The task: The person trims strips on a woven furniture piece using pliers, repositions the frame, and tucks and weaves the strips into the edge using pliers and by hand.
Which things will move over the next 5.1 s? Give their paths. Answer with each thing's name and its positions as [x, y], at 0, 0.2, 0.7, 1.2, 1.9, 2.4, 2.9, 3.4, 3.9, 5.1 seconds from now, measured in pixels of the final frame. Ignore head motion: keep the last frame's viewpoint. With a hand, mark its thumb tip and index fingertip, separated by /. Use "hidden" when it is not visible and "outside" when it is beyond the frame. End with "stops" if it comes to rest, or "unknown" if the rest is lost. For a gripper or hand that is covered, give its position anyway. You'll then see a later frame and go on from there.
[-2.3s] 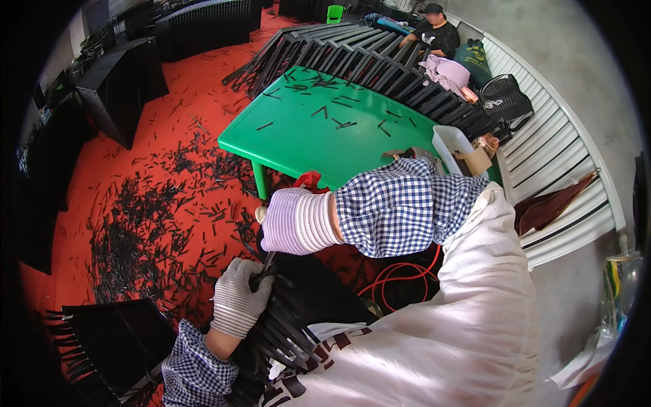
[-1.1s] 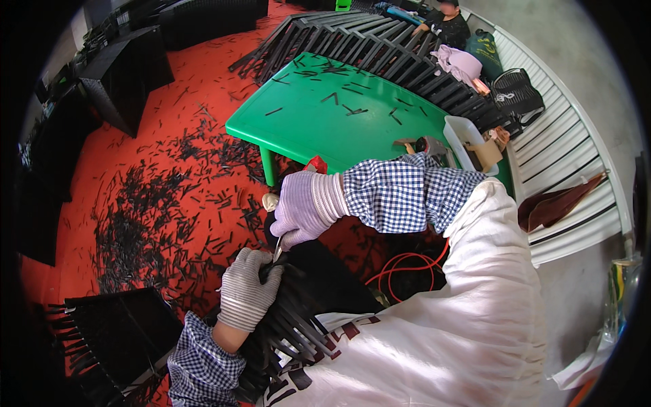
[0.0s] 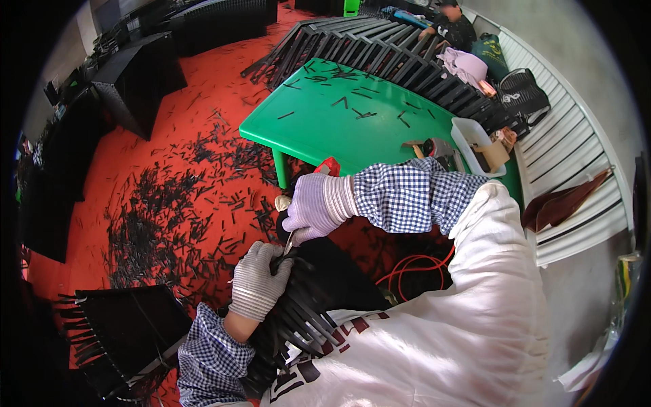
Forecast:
black woven furniture frame: [193, 331] [185, 328] [179, 329] [182, 335] [188, 337] [185, 337] [184, 338] [185, 336] [184, 331] [163, 316]
metal weaving tool with red ribbon: [300, 216] [304, 219] [305, 221] [318, 217] [348, 237] [341, 235] [320, 174] [336, 203] [323, 211] [420, 175]
left hand: [288, 258]/[278, 251] [289, 257]/[280, 248] [289, 260]/[279, 252] [295, 253]/[283, 241] [295, 254]/[284, 244] [288, 252]/[283, 239] [278, 247]/[276, 237] [286, 255]/[279, 243] [285, 251]/[281, 241] [247, 221]/[243, 214]
right hand: [297, 241]/[304, 220] [298, 242]/[305, 222] [297, 243]/[303, 222] [298, 233]/[301, 224] [314, 259]/[314, 251] [304, 250]/[304, 244] [276, 210]/[275, 207] [299, 234]/[291, 221] [296, 245]/[291, 229] [403, 125]/[398, 123]

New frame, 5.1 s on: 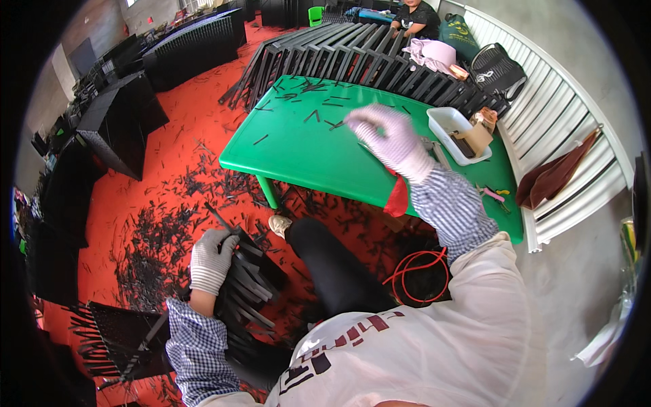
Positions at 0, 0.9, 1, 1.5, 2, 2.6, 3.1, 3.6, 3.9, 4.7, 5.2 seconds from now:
black woven furniture frame: [168, 331] [163, 332] [169, 328] [190, 316] [186, 339] [187, 324] [188, 321] [186, 321] [183, 325] stops
left hand: [233, 237]/[229, 232] [226, 240]/[222, 246] [230, 262]/[227, 260] [235, 247]/[230, 243] [245, 259]/[240, 254] [249, 257]/[244, 251] stops

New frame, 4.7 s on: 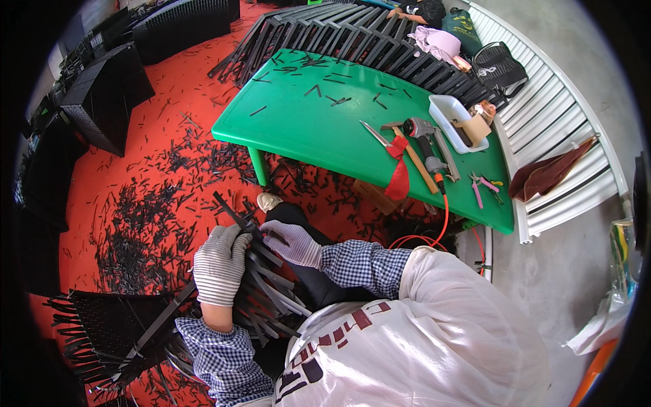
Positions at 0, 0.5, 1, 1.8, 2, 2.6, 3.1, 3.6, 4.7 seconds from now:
black woven furniture frame: [168, 321] [169, 317] [167, 318] [170, 320] [169, 320] [172, 320] [173, 316] [175, 308] [183, 311]
left hand: [246, 235]/[240, 226] [247, 234]/[239, 226] [246, 234]/[239, 222] [253, 241]/[246, 228] [252, 241]/[246, 227] [259, 239]/[253, 230] [260, 246]/[250, 233] [261, 244]/[253, 232] [260, 248]/[254, 241]
right hand: [265, 237]/[263, 228] [267, 240]/[263, 227] [284, 203]/[279, 197] [247, 219]/[247, 212] [252, 223]/[254, 216] [246, 220]/[249, 216] [263, 212]/[260, 211] [273, 239]/[267, 218] [271, 246]/[268, 230]

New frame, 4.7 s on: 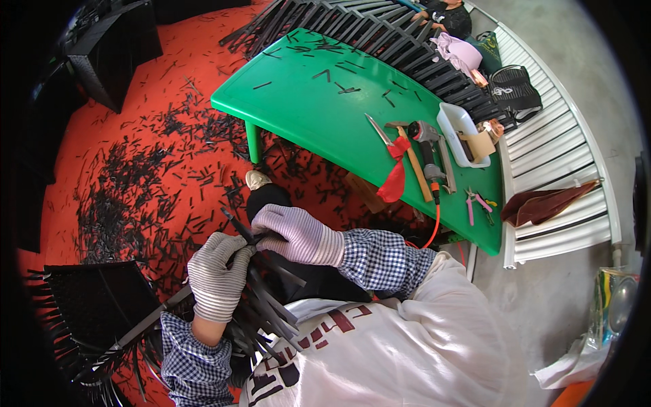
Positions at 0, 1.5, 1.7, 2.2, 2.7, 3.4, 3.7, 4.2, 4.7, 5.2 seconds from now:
black woven furniture frame: [163, 310] [165, 315] [166, 316] [156, 318] [158, 310] [176, 330] [169, 323] [190, 220] [194, 204] [199, 183]
left hand: [248, 247]/[242, 239] [253, 254]/[245, 246] [256, 253]/[247, 246] [235, 262]/[227, 256] [152, 308]/[143, 307] [199, 356]/[186, 358] [230, 365]/[217, 370] [259, 309]/[244, 310] [262, 311]/[248, 306] [276, 303]/[267, 294]
right hand: [261, 246]/[259, 229] [233, 225]/[246, 219] [236, 227]/[253, 224] [248, 223]/[242, 239] [262, 219]/[261, 229] [238, 239]/[245, 241] [218, 215]/[223, 199] [306, 146]/[298, 121] [317, 178]/[320, 162] [333, 176]/[340, 169]

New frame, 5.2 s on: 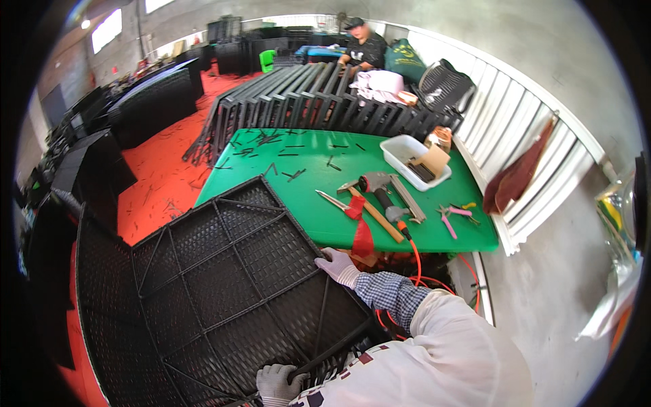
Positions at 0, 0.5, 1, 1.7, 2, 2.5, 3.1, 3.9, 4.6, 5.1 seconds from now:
black woven furniture frame: [209, 295] [205, 289] [216, 288] [224, 299] [248, 319] [254, 322] [252, 323] [244, 331] [250, 326] [249, 318]
left hand: [302, 374]/[292, 368] [298, 375]/[290, 369] [333, 327]/[330, 322] [337, 307]/[336, 304] [361, 323]/[359, 313] [366, 321]/[365, 305] [367, 312]/[355, 307] [369, 309]/[359, 301] [363, 308]/[354, 302] [361, 308]/[354, 301]
right hand: [315, 257]/[321, 247] [322, 259]/[330, 250] [323, 251]/[327, 245] [374, 212]/[368, 212] [389, 294]/[382, 286] [378, 308]/[373, 298] [375, 293]/[371, 289] [373, 304]/[370, 296] [381, 291]/[374, 286] [374, 306]/[369, 292]

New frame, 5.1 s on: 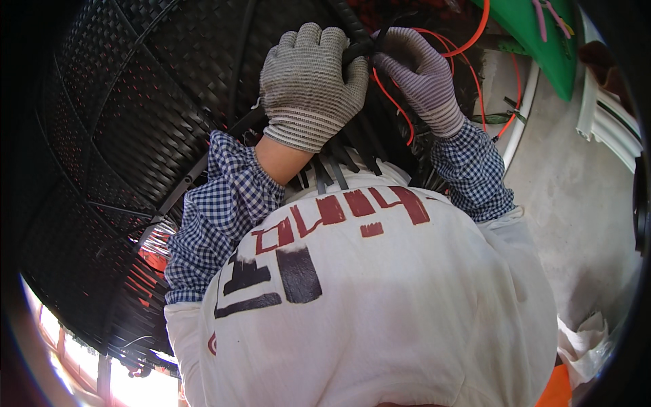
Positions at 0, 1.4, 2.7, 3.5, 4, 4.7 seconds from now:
black woven furniture frame: [132, 107] [143, 117] [104, 90] [108, 93] [129, 125] [136, 126]
pink-handled pliers: [545, 15] [545, 15] [540, 14] [564, 22] [454, 23] [409, 45]
left hand: [351, 57]/[340, 42] [374, 50]/[363, 32] [366, 26]/[355, 25] [367, 24]/[359, 23] outside [361, 3]/outside
right hand: [376, 60]/[374, 32] [402, 29]/[394, 5] [525, 15]/[543, 6] [541, 14]/[554, 5] [450, 42]/outside [413, 59]/[386, 19]

